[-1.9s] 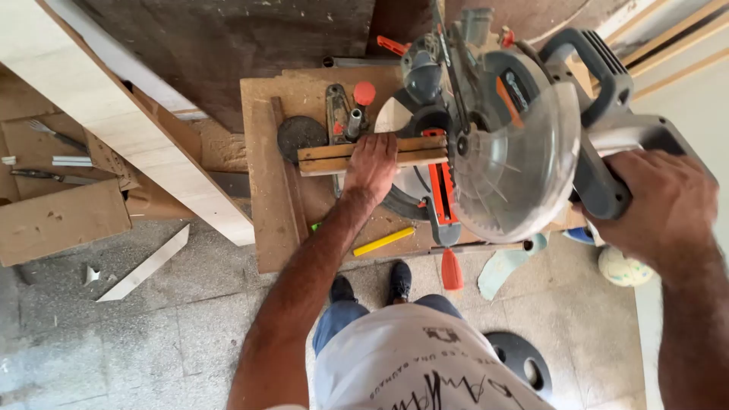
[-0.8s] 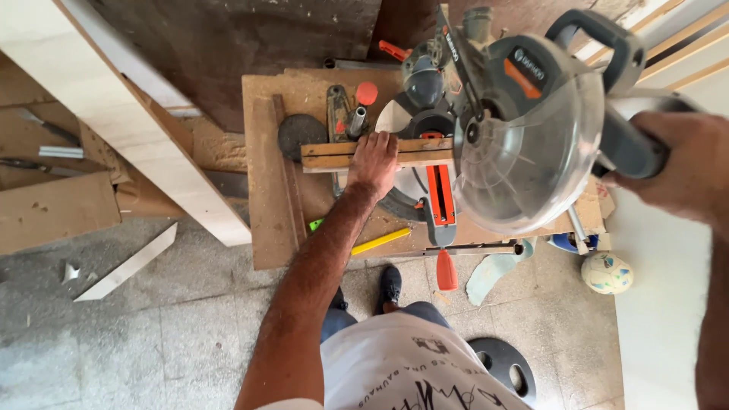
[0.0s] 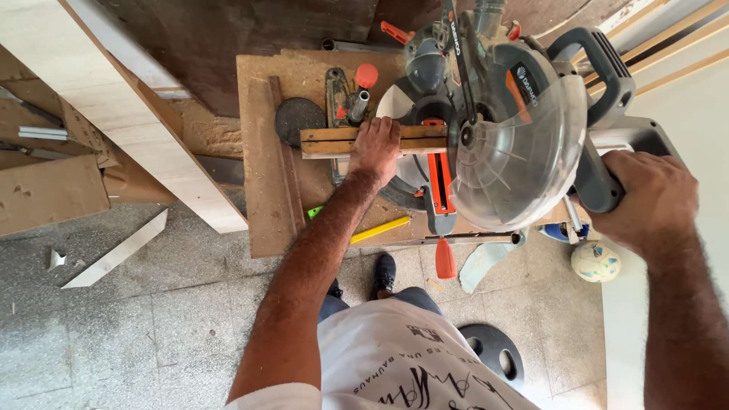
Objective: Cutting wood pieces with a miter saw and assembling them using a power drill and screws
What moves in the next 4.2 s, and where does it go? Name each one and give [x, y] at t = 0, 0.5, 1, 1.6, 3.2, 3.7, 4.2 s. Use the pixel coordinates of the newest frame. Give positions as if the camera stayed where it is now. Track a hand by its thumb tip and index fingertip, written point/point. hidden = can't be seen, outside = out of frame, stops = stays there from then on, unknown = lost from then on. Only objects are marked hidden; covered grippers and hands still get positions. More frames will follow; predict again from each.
miter saw: [524, 131] [519, 138] [513, 140] [504, 141] [374, 211] hidden hidden
pair of short wood pieces: [374, 141] [374, 141] [375, 142] [373, 143] outside outside outside
left hand: [399, 154]/[394, 123] [401, 153]/[394, 122] [401, 154]/[395, 123] [399, 156]/[395, 125] outside outside outside
right hand: [577, 196]/[602, 179] [575, 198]/[594, 195] [559, 198]/[586, 208] [545, 214]/[550, 211] unknown

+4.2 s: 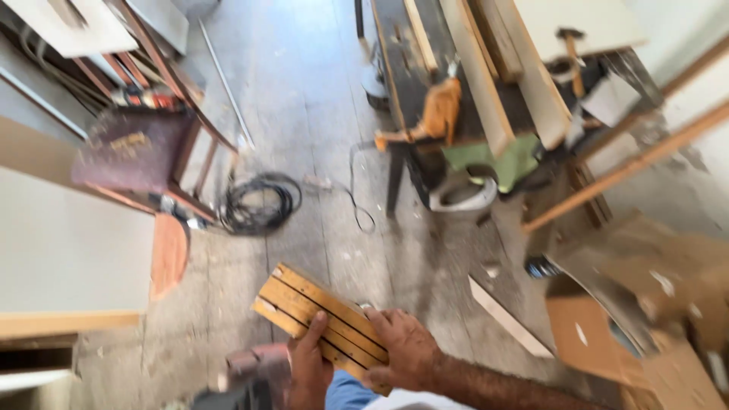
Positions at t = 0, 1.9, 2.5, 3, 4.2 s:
pair of short wood pieces: [319, 331] outside stops
pair of short wood pieces: [331, 312] outside stops
orange power drill: [437, 112] [437, 112] [440, 110] [445, 88] [411, 18]
thin light wood strip: [419, 32] [419, 32] [429, 33] [445, 1] [445, 1]
left hand: [324, 313]/[322, 308] outside [422, 46]/[430, 46] [463, 68]/[460, 78] [441, 12]/[437, 13]
right hand: [366, 375]/[364, 309] [375, 82]/[389, 83] [417, 134]/[422, 164] [412, 124]/[420, 151] [375, 56]/[383, 68]

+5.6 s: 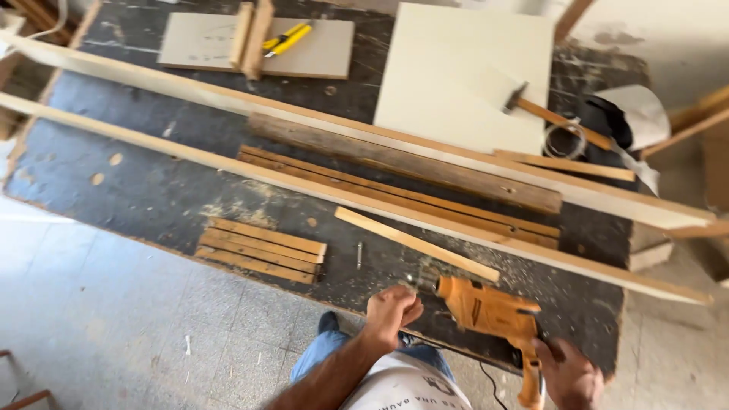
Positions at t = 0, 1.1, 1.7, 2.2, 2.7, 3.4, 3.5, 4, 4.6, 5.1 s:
clear plastic drill bit box: hidden outside outside outside outside outside outside [28, 157] [46, 162] [82, 168]
right hand: [538, 342]/[548, 348] [89, 276]/[85, 272] outside outside [79, 201]/[82, 180] [57, 173]/[80, 168] [69, 161]/[87, 162] [99, 166]/[108, 155] [102, 184]/[100, 181] [111, 193]/[114, 192]

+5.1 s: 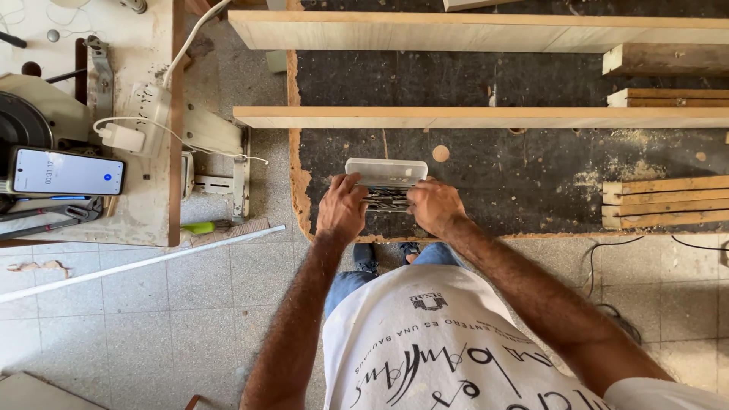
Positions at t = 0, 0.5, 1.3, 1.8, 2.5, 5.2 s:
thin metal drill bit: hidden hidden hidden hidden [655, 295] outside
left hand: [364, 205]/[364, 196] [360, 204]/[363, 205] [344, 184]/[340, 186] [356, 251]/[356, 249] [667, 282]/[668, 292] outside
right hand: [411, 208]/[413, 204] [396, 206]/[400, 205] [389, 212]/[390, 213] [392, 212]/[398, 208] [645, 311]/[658, 301] outside

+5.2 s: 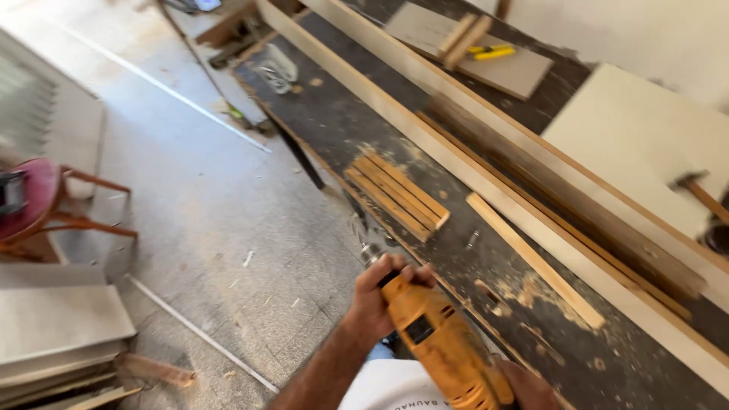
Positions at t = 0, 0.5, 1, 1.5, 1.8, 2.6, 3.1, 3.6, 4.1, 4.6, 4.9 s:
pair of short wood pieces: [403, 189] [403, 189] [403, 189] [405, 191] [406, 192] [410, 173] [408, 189] [407, 191] stops
orange power drill: [442, 342] [448, 361] [479, 311] [477, 263] [486, 255] [503, 256] [496, 256] [495, 251] [503, 248] [501, 243] [501, 260]
thin metal drill bit: [360, 236] [365, 255] [424, 205] [425, 191] [425, 190] [440, 185] [435, 185] [429, 187] [428, 191] [424, 190] [427, 200]
left hand: [388, 259]/[399, 265] [414, 288]/[401, 294] [430, 248]/[442, 244] [393, 224]/[414, 178] [393, 223]/[413, 180] [409, 193]/[431, 166] [382, 214]/[418, 179] [384, 214]/[418, 183] [397, 204]/[418, 181] [392, 211]/[417, 182] [397, 203]/[417, 185]
right hand: [496, 376]/[485, 365] outside/[486, 381] [496, 349]/[502, 330] [461, 283]/[478, 267] [465, 260]/[485, 253] [475, 263]/[495, 261] [472, 262]/[495, 260] [480, 254]/[501, 246] [494, 240]/[515, 232] [498, 228]/[510, 229] [496, 240]/[515, 225]

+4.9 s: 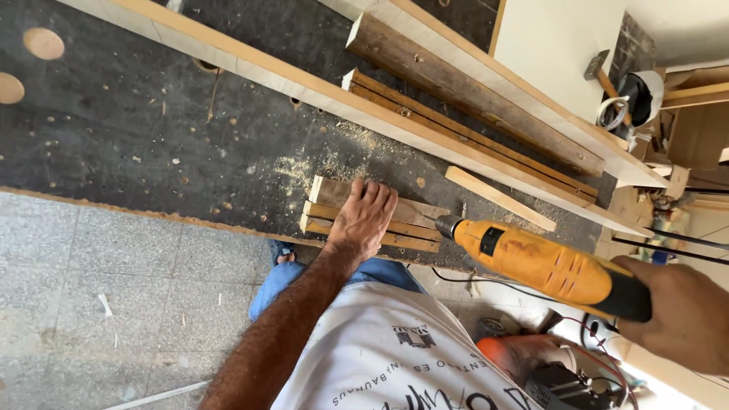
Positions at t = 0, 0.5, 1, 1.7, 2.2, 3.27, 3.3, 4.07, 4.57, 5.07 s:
pair of short wood pieces: [378, 205] [373, 201] [374, 201] [388, 205] [380, 207] [380, 212] [379, 211] [389, 200] [393, 198] [381, 208]
orange power drill: [547, 268] [530, 256] [525, 243] [561, 247] [522, 238] [498, 197] [496, 197] [500, 184] [472, 184] [451, 194]
thin metal drill bit: [429, 218] [422, 213] [428, 214] [437, 214] hidden [351, 195] [351, 196] [355, 189] hidden hidden
left hand: [379, 224]/[392, 189] [378, 221]/[394, 188] [383, 218]/[395, 189] [382, 223]/[401, 185] [396, 237]/[406, 192] [395, 227]/[419, 187] [396, 227]/[419, 187] [405, 207]/[423, 175] [432, 216]/[419, 181] [392, 219]/[413, 192]
right hand: [623, 322]/[605, 274] [610, 304]/[590, 258] [610, 269]/[582, 243] [631, 302]/[621, 278] [600, 288]/[593, 265] [596, 255]/[567, 194] [596, 254]/[566, 200] [609, 214]/[555, 170] [566, 193]/[522, 160] [538, 238]/[537, 225]

